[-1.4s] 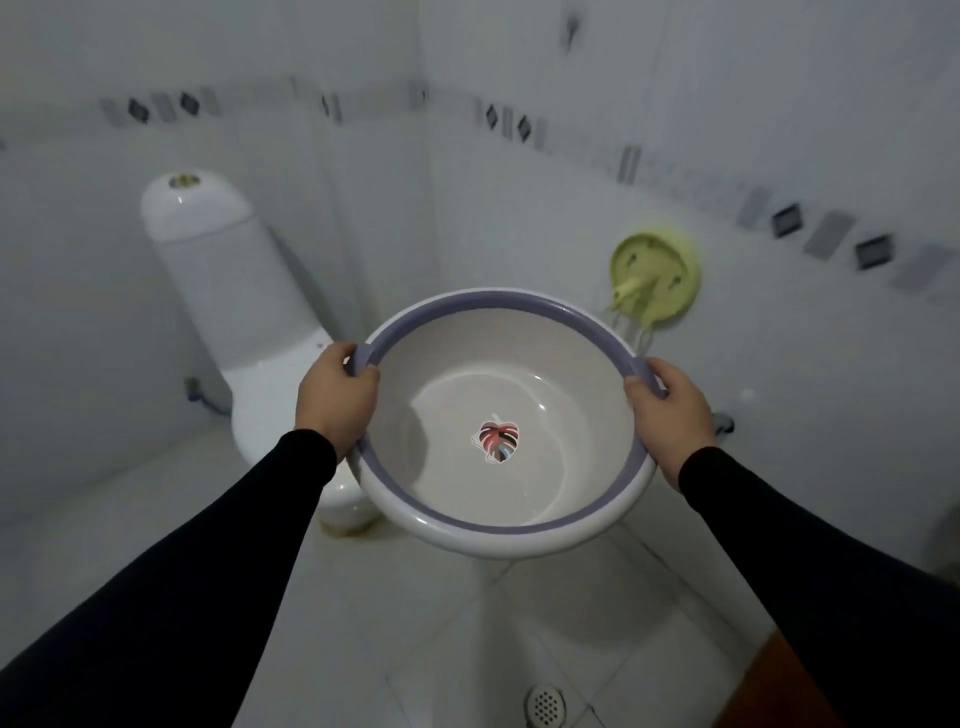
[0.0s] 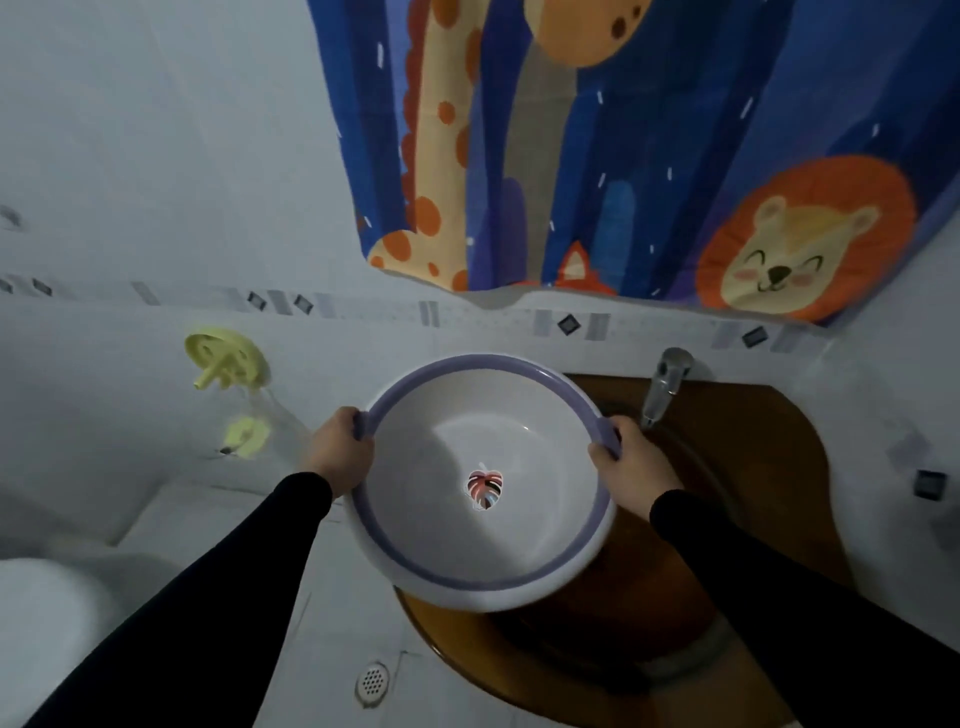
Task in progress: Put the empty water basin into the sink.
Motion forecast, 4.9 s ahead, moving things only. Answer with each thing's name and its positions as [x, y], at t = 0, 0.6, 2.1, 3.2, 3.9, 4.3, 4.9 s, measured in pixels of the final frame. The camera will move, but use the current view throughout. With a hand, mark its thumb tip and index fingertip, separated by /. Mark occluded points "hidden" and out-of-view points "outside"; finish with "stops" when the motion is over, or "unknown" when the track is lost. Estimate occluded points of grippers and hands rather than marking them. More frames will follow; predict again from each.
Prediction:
white plastic basin with purple rim: [483, 480] [557, 506] [598, 528] stops
left hand: [366, 431]/[362, 424] [471, 432]/[472, 431] [503, 475]/[504, 466] [506, 484]/[502, 451] [507, 480]/[503, 448] [507, 483]/[504, 451] [512, 465]/[504, 470]
right hand: [593, 441]/[601, 422] [665, 511]/[677, 495] [706, 531]/[719, 525] [701, 520]/[712, 500] [703, 523]/[715, 504] [701, 520]/[713, 501] [702, 516]/[714, 510]

